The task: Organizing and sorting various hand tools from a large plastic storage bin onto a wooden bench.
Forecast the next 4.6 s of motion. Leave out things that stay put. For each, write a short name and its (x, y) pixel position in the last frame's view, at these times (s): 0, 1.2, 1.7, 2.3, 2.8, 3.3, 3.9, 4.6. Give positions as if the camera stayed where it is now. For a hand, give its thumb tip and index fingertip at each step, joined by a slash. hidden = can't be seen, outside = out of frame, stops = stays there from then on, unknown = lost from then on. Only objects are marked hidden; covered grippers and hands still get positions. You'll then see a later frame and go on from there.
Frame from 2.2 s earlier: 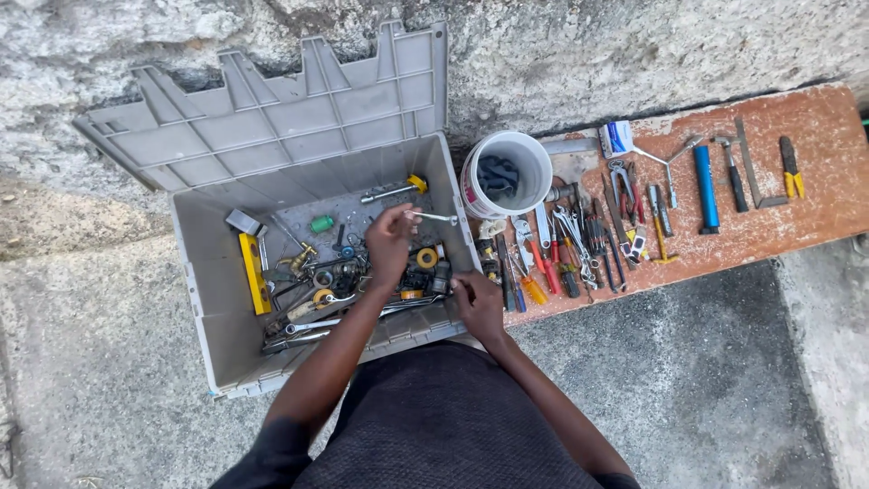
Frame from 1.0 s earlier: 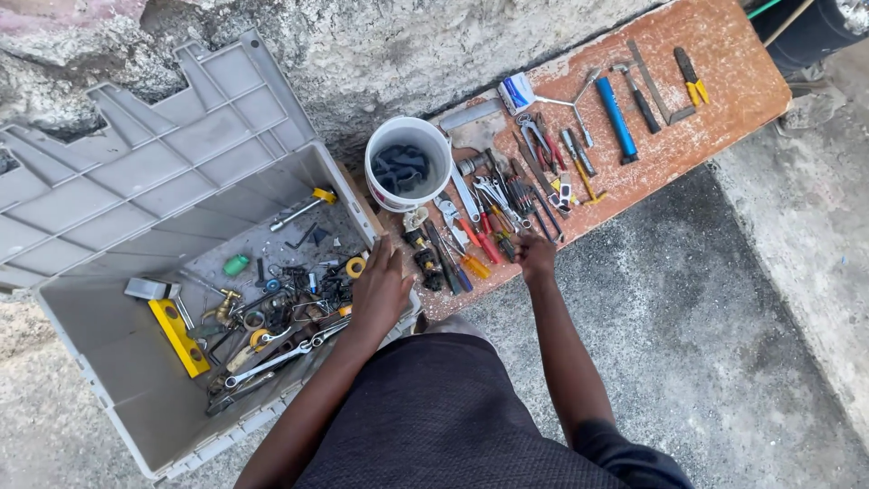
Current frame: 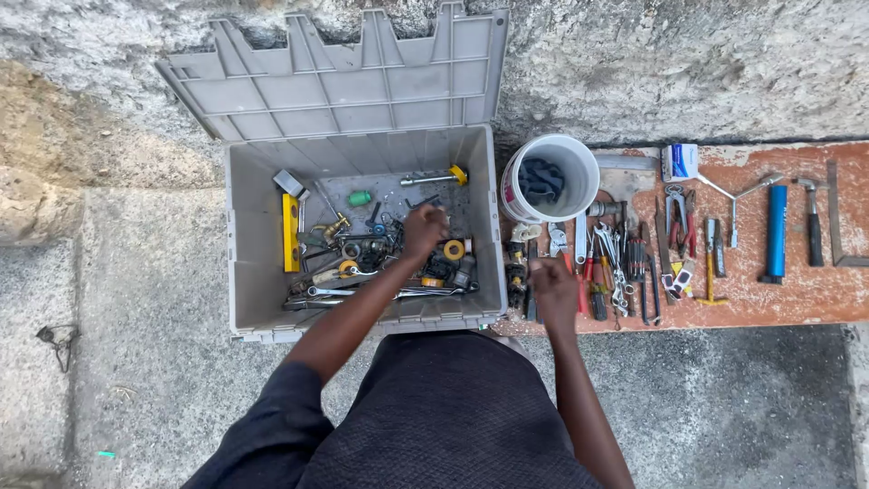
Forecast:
thin dark metal rod: (424, 202) (448, 238) (522, 259) (602, 282) (599, 265) hidden hidden hidden
left hand: (443, 209)/(445, 219) (442, 229)/(454, 231) (494, 254)/(501, 245) (493, 245)/(507, 252) (430, 218)/(485, 231) (481, 248)/(490, 250) (374, 223)/(363, 221) (384, 218)/(378, 208)
right hand: (535, 265)/(532, 266) (477, 274)/(488, 252) (535, 275)/(534, 260) (607, 279)/(608, 284) (608, 260)/(598, 264) (526, 246)/(521, 248) (469, 265)/(466, 262) (467, 258)/(463, 257)

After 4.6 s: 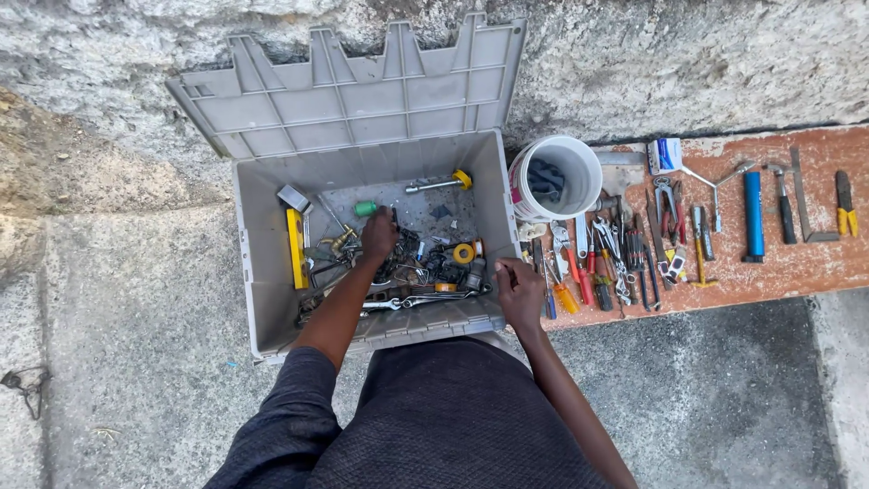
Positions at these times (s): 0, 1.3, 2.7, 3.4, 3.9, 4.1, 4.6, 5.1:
short dark metal bit: (394, 217) (622, 267) hidden hidden hidden hidden hidden hidden
small steel socket: hidden hidden hidden (415, 234) (500, 249) (566, 269) (733, 296) (737, 302)
left hand: (395, 226)/(388, 216) (519, 251)/(521, 249) (487, 238)/(492, 258) (409, 234)/(410, 226) (468, 249)/(477, 228) (511, 268)/(525, 250) (603, 288)/(618, 260) (553, 292)/(547, 284)
right hand: (501, 262)/(495, 261) (615, 284)/(608, 283) (516, 263)/(507, 258) (490, 276)/(488, 275) (500, 273)/(516, 243) (524, 277)/(540, 247) (622, 294)/(634, 284) (684, 301)/(689, 302)

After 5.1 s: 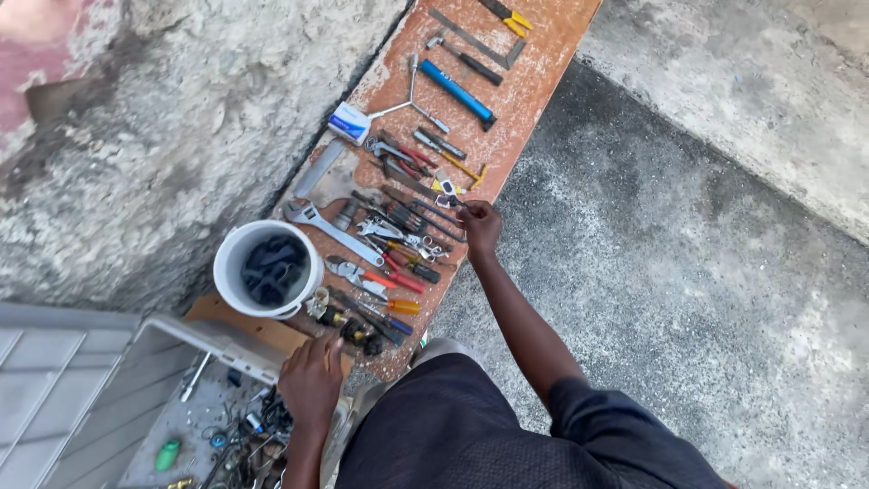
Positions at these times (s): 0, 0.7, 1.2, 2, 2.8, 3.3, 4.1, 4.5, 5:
small steel socket: (460, 208) (440, 157) (434, 150) (423, 138) (423, 138) (423, 138) (423, 138) hidden hidden
large steel socket: hidden hidden hidden (190, 451) (169, 484) (160, 476) (345, 348) (462, 227) (430, 126)
left hand: (336, 345)/(328, 341) (332, 342)/(326, 342) (308, 322)/(315, 329) (214, 422)/(220, 417) (201, 414)/(215, 398) (195, 408)/(194, 372) (356, 323)/(360, 305) (347, 324)/(331, 304) (338, 323)/(330, 318)
right hand: (460, 210)/(466, 206) (447, 162)/(451, 161) (345, 254)/(347, 254) (252, 404)/(251, 401) (259, 383)/(254, 377) (270, 381)/(264, 366) (371, 332)/(366, 309) (467, 211)/(459, 222) (435, 126)/(437, 134)

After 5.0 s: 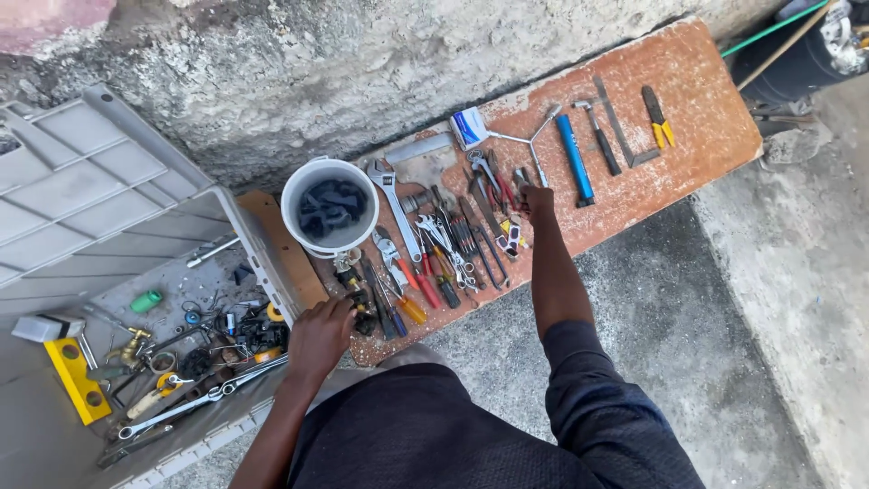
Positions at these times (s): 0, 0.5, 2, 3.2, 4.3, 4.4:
large steel socket: (523, 187) (512, 173) stops
wooden-handled file: (147, 402) (147, 402) hidden (155, 330) (291, 325) (313, 319)
left hand: (354, 310)/(348, 301) (362, 308)/(357, 305) (205, 308)/(198, 288) (177, 316)/(175, 306) (245, 289)/(248, 272) (275, 287)/(279, 265)
right hand: (523, 188)/(521, 195) (525, 206)/(533, 200) (267, 336)/(269, 332) (255, 348)/(260, 342) (337, 345)/(336, 359) (358, 338)/(356, 354)

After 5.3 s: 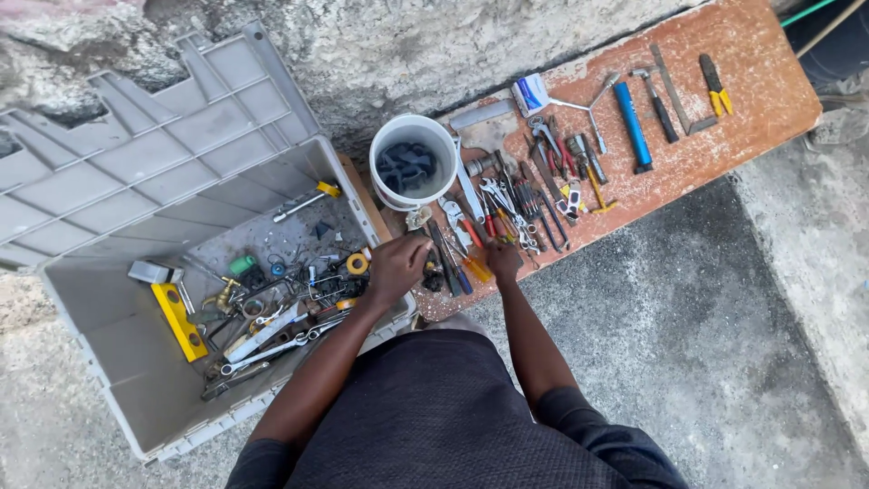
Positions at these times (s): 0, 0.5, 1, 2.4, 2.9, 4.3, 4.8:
long silver combination wrench: hidden hidden hidden (347, 309) (325, 296) (521, 189) (516, 195)
left hand: (430, 241)/(431, 243) (232, 262)/(236, 261) (282, 319)/(276, 307) (336, 317)/(334, 307) (314, 300)/(326, 293) (366, 168)/(408, 216) (360, 158)/(407, 209)
right hand: (487, 240)/(487, 259) (456, 263)/(453, 265) (357, 289)/(357, 288) (346, 289)/(347, 287) (344, 289)/(346, 271) (539, 227)/(543, 223) (532, 227)/(537, 225)

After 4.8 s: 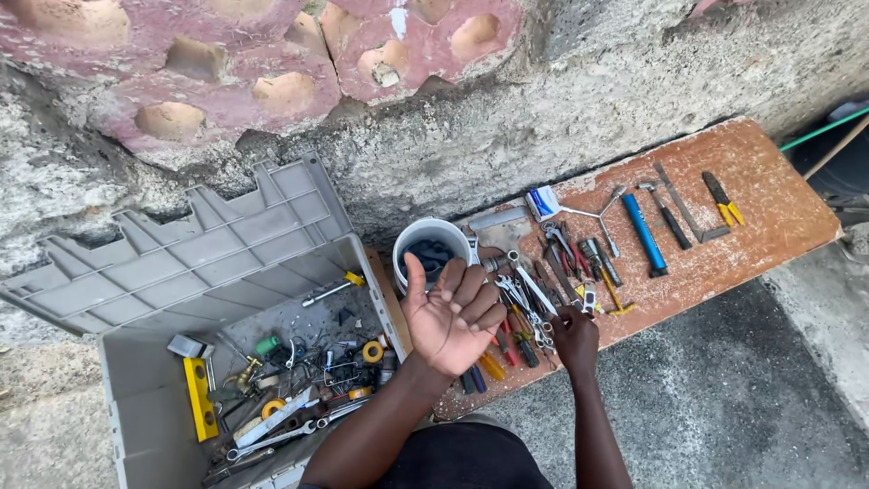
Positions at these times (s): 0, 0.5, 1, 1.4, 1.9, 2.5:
long silver combination wrench: (535, 287) (530, 278) (530, 270) (525, 276) (513, 281) (513, 281)
left hand: (402, 256)/(439, 299) (360, 281)/(391, 289) (312, 322)/(321, 329) (318, 321)/(321, 327) (346, 348)/(350, 344) (356, 384)/(356, 375)
right hand: (551, 318)/(556, 316) (541, 300)/(542, 294) (538, 296)/(546, 295) (540, 304)/(544, 299) (450, 313)/(447, 310) (360, 354)/(356, 350)

